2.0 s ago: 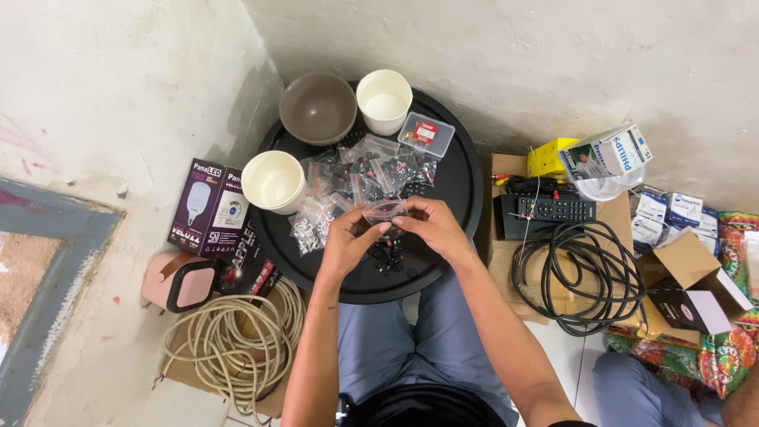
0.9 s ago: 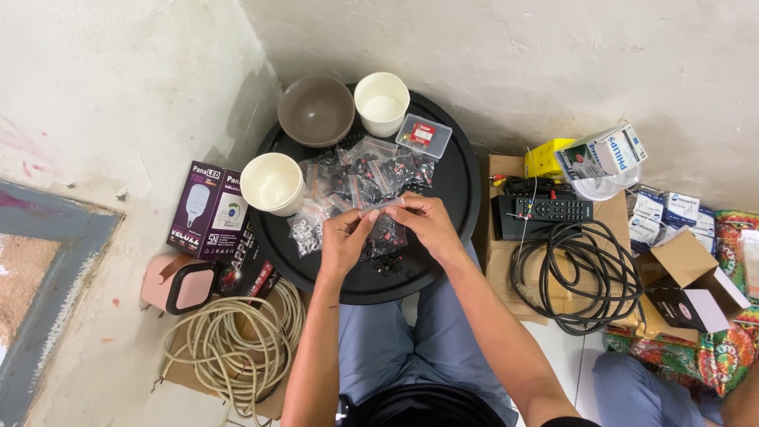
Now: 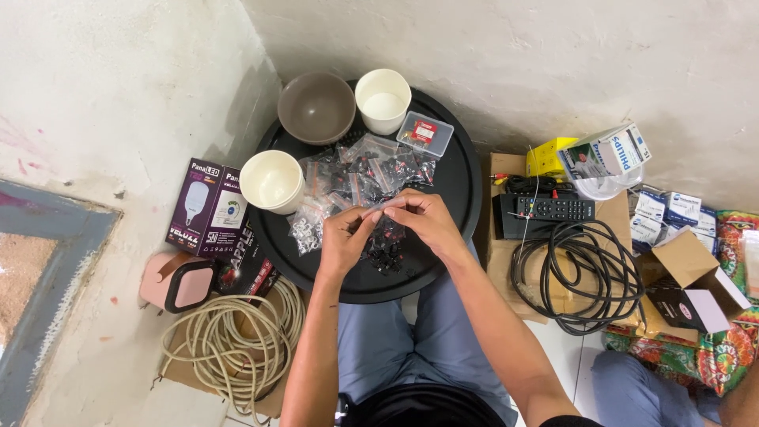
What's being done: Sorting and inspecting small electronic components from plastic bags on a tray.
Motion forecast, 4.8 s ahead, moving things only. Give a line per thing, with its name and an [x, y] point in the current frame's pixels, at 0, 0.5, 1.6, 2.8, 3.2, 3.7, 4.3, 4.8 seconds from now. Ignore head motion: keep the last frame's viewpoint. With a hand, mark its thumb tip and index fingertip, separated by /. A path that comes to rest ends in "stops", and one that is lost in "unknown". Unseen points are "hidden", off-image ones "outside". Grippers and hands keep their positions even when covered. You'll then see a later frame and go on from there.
left hand: [376, 211]/[383, 220] [374, 209]/[379, 226] [369, 205]/[370, 237] [367, 208]/[373, 224] [375, 208]/[381, 217] [370, 207]/[376, 225] [366, 204]/[368, 231] [368, 206]/[372, 222]
right hand: [385, 215]/[383, 208] [385, 215]/[383, 208] [382, 212]/[381, 205] [388, 209]/[386, 213] [383, 214]/[383, 212] [383, 211]/[382, 206] [388, 204]/[387, 209] [392, 194]/[389, 211]

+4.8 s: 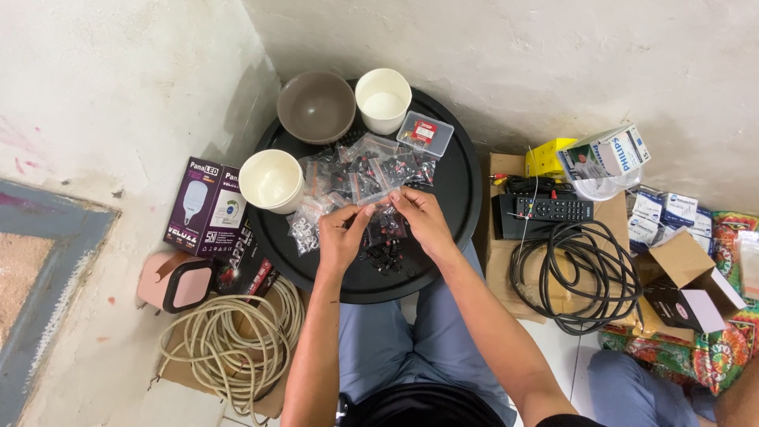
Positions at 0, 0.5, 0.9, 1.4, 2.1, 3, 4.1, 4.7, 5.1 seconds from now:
clear zip bag of dark components: [382, 218] [377, 214] [372, 198] [369, 183] hidden hidden hidden hidden hidden
small clear zip bag with red strip: hidden hidden hidden hidden hidden hidden hidden [308, 199] [372, 223]
left hand: [368, 207]/[371, 223] [359, 204]/[364, 228] [370, 213]/[363, 193] [360, 204]/[345, 185] [376, 271]/[366, 227] [381, 272]/[378, 226] [290, 176]/[282, 168] [294, 192]/[299, 183] [350, 219]/[357, 217]
right hand: [392, 195]/[389, 212] [382, 214]/[378, 209] [375, 227]/[379, 215] [387, 191]/[386, 175] [386, 246]/[382, 218] [390, 280]/[385, 223] [376, 255]/[374, 232] [377, 252]/[381, 226] [385, 225]/[385, 217]

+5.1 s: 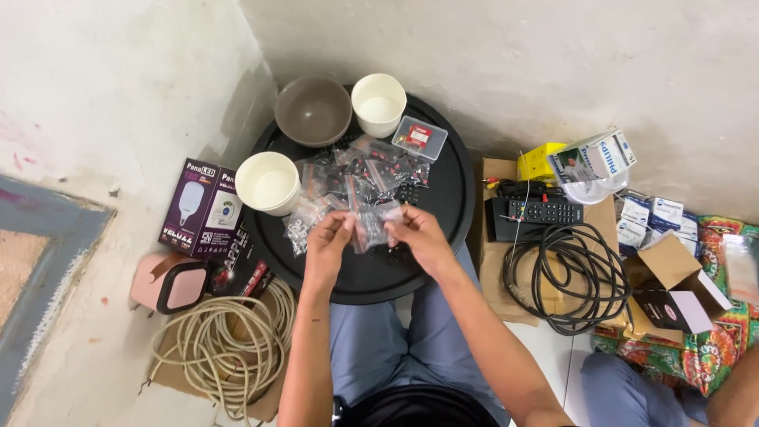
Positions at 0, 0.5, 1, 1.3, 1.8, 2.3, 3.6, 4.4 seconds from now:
small clear zip bag with red strip: [372, 224] [381, 210] [378, 204] [378, 230] [377, 222] [375, 217] [368, 209] [380, 227]
left hand: [350, 220]/[358, 219] [363, 219]/[368, 219] [369, 223]/[366, 223] [376, 227]/[377, 223] [376, 226]/[379, 221] [376, 229]/[379, 223] [366, 230]/[365, 232] [399, 251]/[382, 200]
right hand: [385, 226]/[385, 219] [402, 203]/[400, 200] [370, 232]/[382, 213] [379, 220]/[379, 217] [378, 227]/[382, 218] [386, 228]/[385, 220] [389, 215]/[382, 203] [387, 222]/[385, 202]

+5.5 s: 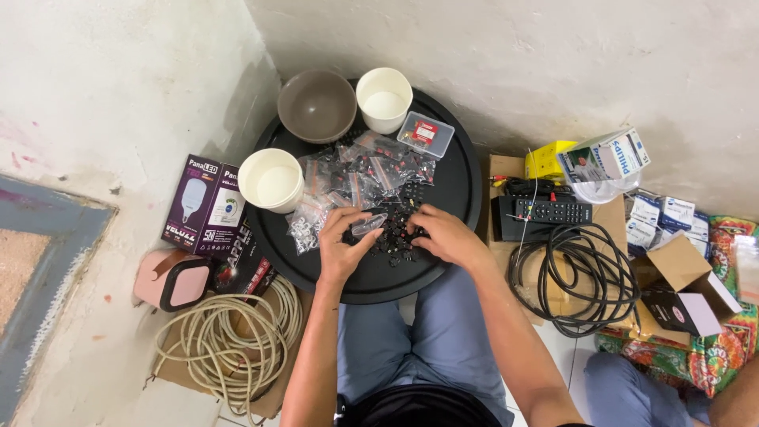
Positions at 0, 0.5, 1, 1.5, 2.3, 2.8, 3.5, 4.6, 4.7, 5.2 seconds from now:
left hand: [380, 230]/[371, 213] [393, 243]/[375, 207] [390, 240]/[371, 208] [389, 238]/[369, 210] [389, 240]/[374, 213] [389, 238]/[375, 211] [392, 243]/[375, 213] [390, 239]/[373, 211] stops
right hand: [414, 244]/[412, 232] [397, 231]/[395, 219] [417, 234]/[409, 226] [411, 244]/[411, 236] [406, 217]/[388, 202] [417, 229]/[406, 223] [390, 229]/[391, 225] [417, 223]/[405, 222] [419, 221]/[408, 220] [409, 224]/[403, 214]

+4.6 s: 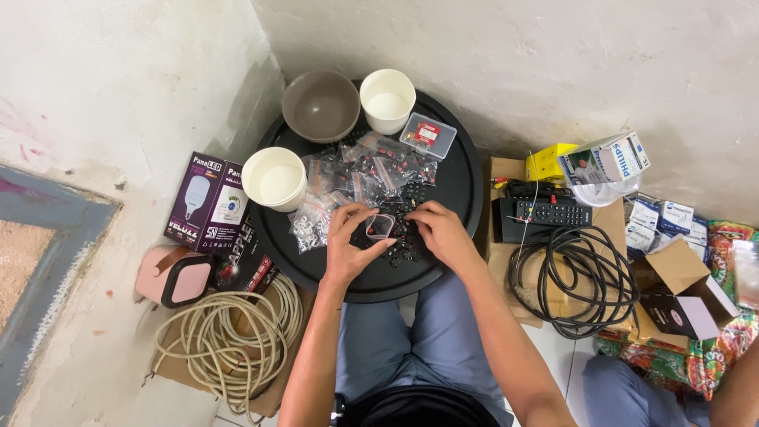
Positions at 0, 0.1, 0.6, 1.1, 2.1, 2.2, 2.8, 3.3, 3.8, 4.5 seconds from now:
right hand: [419, 223]/[407, 221] [422, 221]/[410, 220] [411, 224]/[405, 214] [399, 213]/[389, 204] [403, 216]/[399, 207] [397, 221]/[392, 213] [405, 220]/[394, 218] [408, 223]/[404, 219] [388, 220]/[384, 212] [400, 216]/[392, 213]

